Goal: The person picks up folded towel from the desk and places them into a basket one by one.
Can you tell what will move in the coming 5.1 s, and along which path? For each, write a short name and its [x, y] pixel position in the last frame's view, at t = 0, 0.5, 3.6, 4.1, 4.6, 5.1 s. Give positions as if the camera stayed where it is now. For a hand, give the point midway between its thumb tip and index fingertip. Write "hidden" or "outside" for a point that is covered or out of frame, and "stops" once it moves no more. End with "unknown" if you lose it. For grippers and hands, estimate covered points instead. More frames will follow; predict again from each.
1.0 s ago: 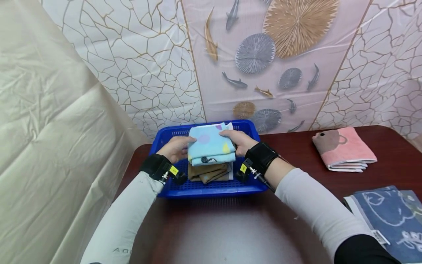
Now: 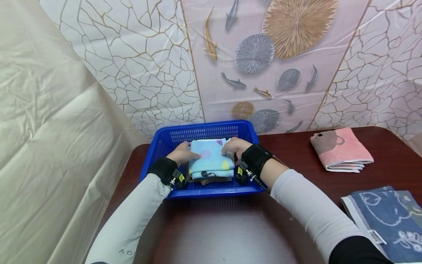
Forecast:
dark blue patterned towel: [386, 222] [386, 222] [386, 222] [383, 224] [380, 226] [343, 224]
left hand: [200, 150] [198, 144] [169, 195] stops

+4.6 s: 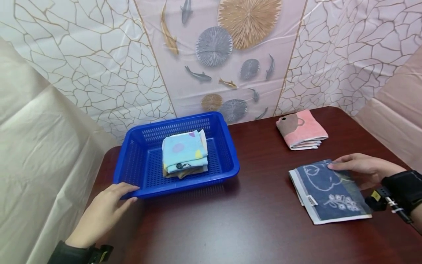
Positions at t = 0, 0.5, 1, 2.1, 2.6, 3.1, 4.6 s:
dark blue patterned towel: [329, 191] [300, 195] [275, 204] [231, 221] [216, 227] [203, 228] [203, 228]
left hand: [144, 192] [144, 192] [144, 193] [144, 192] [144, 192] [144, 192] [167, 222]
right hand: [329, 169] [306, 173] [283, 179] [240, 195] [224, 200] [216, 198] [245, 197]

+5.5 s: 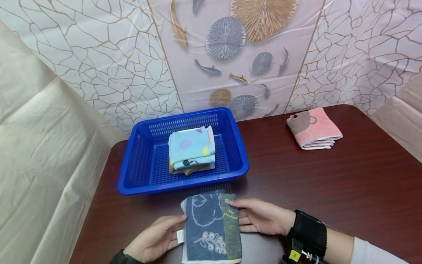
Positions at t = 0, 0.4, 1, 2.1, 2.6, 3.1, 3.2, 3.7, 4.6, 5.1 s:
dark blue patterned towel: [211, 228] [212, 229] [214, 228] [215, 223] [210, 211] [201, 185] [197, 179] [190, 149] [190, 130] [188, 135]
left hand: [195, 215] [207, 215] [208, 213] [204, 206] [196, 188] [185, 165] [182, 158] [178, 132] [181, 120] [180, 126]
right hand: [231, 203] [223, 207] [223, 205] [227, 194] [225, 175] [216, 152] [214, 146] [207, 124] [202, 113] [203, 118]

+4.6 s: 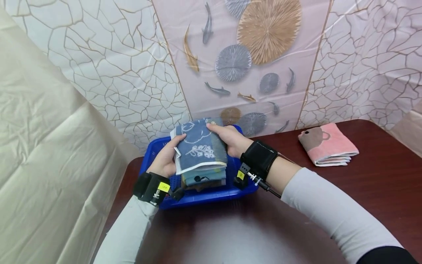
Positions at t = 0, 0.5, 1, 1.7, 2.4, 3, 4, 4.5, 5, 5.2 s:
dark blue patterned towel: [200, 145] [199, 149] [200, 154] stops
pink bear towel: [328, 144] [328, 144] [328, 144] [328, 144] [328, 144] [328, 144] [322, 144] [323, 153] [325, 163] [325, 167]
left hand: [193, 136] [192, 141] [181, 146] [160, 150] [163, 196] [164, 207] [161, 203] stops
right hand: [212, 128] [213, 133] [221, 134] [243, 123] [289, 122] [329, 130] [318, 134] unknown

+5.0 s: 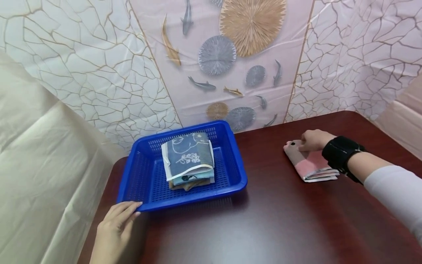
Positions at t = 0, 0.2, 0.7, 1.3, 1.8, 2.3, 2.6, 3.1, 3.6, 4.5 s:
pink bear towel: [311, 161] [311, 165] [311, 181] [306, 205] [292, 226] [272, 237] [253, 245] [222, 250] [202, 252] [199, 246]
left hand: [145, 207] [147, 205] [145, 206] [145, 205] [145, 205] [146, 202] [146, 202] [145, 201] [149, 200] [150, 229]
right hand: [305, 147] [306, 151] [304, 166] [295, 185] [280, 204] [261, 213] [243, 221] [214, 226] [195, 227] [236, 199]

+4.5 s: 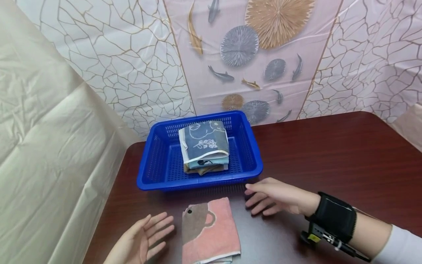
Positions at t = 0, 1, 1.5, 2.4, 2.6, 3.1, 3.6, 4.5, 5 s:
pink bear towel: [210, 231] [210, 231] [211, 231] [214, 224] [217, 221] [219, 204] [211, 162] [202, 112] [204, 120]
left hand: [165, 212] [183, 224] [202, 218] [207, 210] [206, 205] [194, 170] [189, 131] [184, 94] [195, 105]
right hand: [249, 190] [238, 212] [221, 219] [226, 212] [228, 209] [235, 185] [230, 147] [219, 101] [220, 112]

